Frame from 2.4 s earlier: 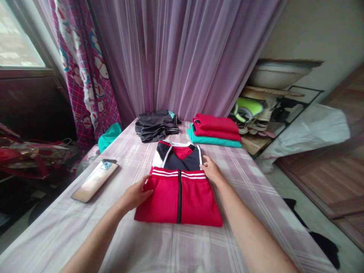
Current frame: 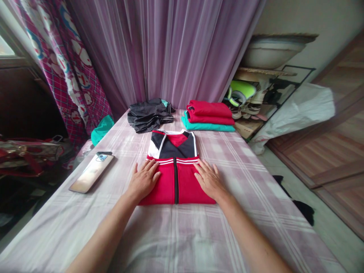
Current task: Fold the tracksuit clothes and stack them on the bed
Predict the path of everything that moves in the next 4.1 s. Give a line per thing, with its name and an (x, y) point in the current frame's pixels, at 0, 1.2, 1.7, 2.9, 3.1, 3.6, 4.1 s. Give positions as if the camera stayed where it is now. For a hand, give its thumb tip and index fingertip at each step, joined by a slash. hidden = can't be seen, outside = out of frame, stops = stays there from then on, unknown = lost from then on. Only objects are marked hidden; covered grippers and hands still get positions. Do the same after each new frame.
red zip-up track jacket: (175, 169) (175, 169) (175, 169) (175, 166) (177, 165) (176, 158) (174, 160)
left hand: (159, 172)/(160, 164) (154, 181)/(158, 169) (155, 180)/(154, 181) (142, 191)/(147, 183) (139, 186)/(140, 181) (147, 137)/(145, 141) (152, 145)/(146, 137)
right hand: (196, 173)/(192, 163) (195, 181)/(190, 170) (199, 180)/(198, 181) (207, 187)/(202, 180) (214, 184)/(211, 179) (201, 137)/(205, 133) (196, 145)/(197, 141)

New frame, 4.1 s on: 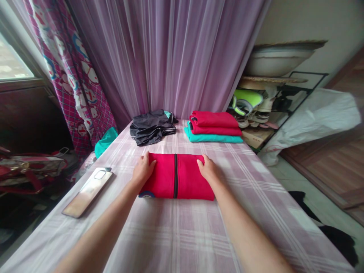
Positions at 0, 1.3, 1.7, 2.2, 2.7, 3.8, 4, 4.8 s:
left hand: (153, 159)/(147, 151) (163, 162)/(164, 155) stops
right hand: (200, 159)/(201, 155) (183, 160)/(176, 161) (183, 162)/(179, 163) (180, 163)/(179, 166) (208, 147)/(206, 149) (190, 153)/(193, 143) (188, 160)/(187, 155) (189, 158)/(188, 154)

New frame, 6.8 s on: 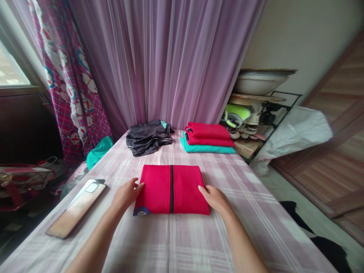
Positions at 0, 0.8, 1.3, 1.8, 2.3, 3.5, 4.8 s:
red zip-up track jacket: (172, 189) (189, 142) (206, 125) stops
dark jacket with mint side panels: (148, 136) (148, 136) (148, 136) (148, 135) (154, 140) (156, 174) (173, 164)
left hand: (143, 183)/(139, 180) (171, 135)/(168, 136) (181, 143)/(177, 138) (141, 149)/(139, 143) (149, 160)/(148, 161) (164, 210)/(170, 207) (137, 178)/(136, 163)
right hand: (199, 186)/(201, 194) (207, 143)/(210, 139) (208, 132)/(211, 127) (198, 157)/(196, 148) (200, 166)/(198, 161) (190, 199)/(186, 185) (224, 179)/(215, 176)

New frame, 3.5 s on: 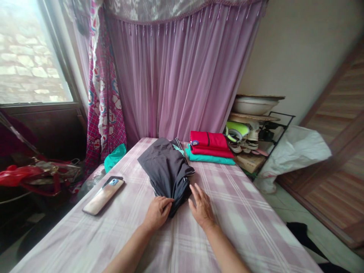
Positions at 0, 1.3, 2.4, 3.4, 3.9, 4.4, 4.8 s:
dark jacket with mint side panels: (167, 171) (180, 165) (189, 175) (192, 176) (193, 168) (187, 178) (181, 186)
left hand: (171, 202)/(175, 202) (148, 178)/(148, 166) (172, 179)/(168, 177) (158, 166)/(155, 160) (146, 157)/(146, 155) (141, 169)/(139, 171) (152, 159)/(154, 155)
right hand: (193, 198)/(189, 185) (218, 177)/(212, 176) (221, 177)/(221, 175) (220, 196)/(227, 187) (241, 182)/(246, 175) (234, 174)/(238, 173) (196, 165)/(200, 162)

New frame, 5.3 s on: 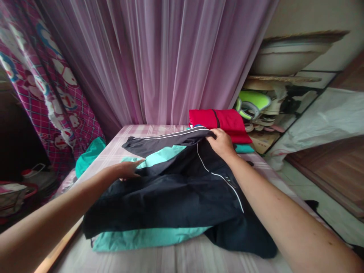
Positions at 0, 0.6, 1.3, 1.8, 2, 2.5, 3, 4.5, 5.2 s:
dark jacket with mint side panels: (176, 193) (170, 178) (167, 179) (170, 189) (173, 197) (176, 211) (176, 200) (177, 197) (179, 195)
left hand: (139, 176)/(143, 162) (137, 151)/(133, 141) (139, 233)/(145, 218) (138, 235)/(140, 220) (137, 233)/(139, 219) (128, 249)/(133, 235) (135, 252)/(133, 243) (143, 242)/(147, 215) (142, 243)/(147, 215)
right hand: (206, 136)/(205, 135) (215, 144)/(216, 129) (244, 190)/(239, 188) (267, 262)/(252, 236) (271, 240)/(264, 238) outside (243, 194)/(246, 204) (249, 178)/(247, 170) (250, 171)/(256, 177)

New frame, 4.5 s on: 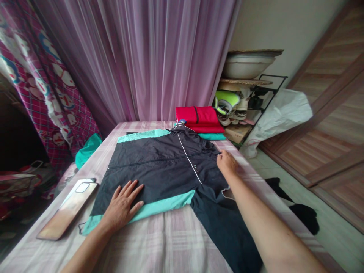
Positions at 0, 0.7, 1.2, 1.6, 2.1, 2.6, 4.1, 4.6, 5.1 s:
right hand: (218, 155)/(218, 151) (219, 151)/(224, 156) (210, 150)/(207, 144) (203, 159)/(204, 152) (220, 170)/(219, 172) (237, 202)/(241, 202) unknown

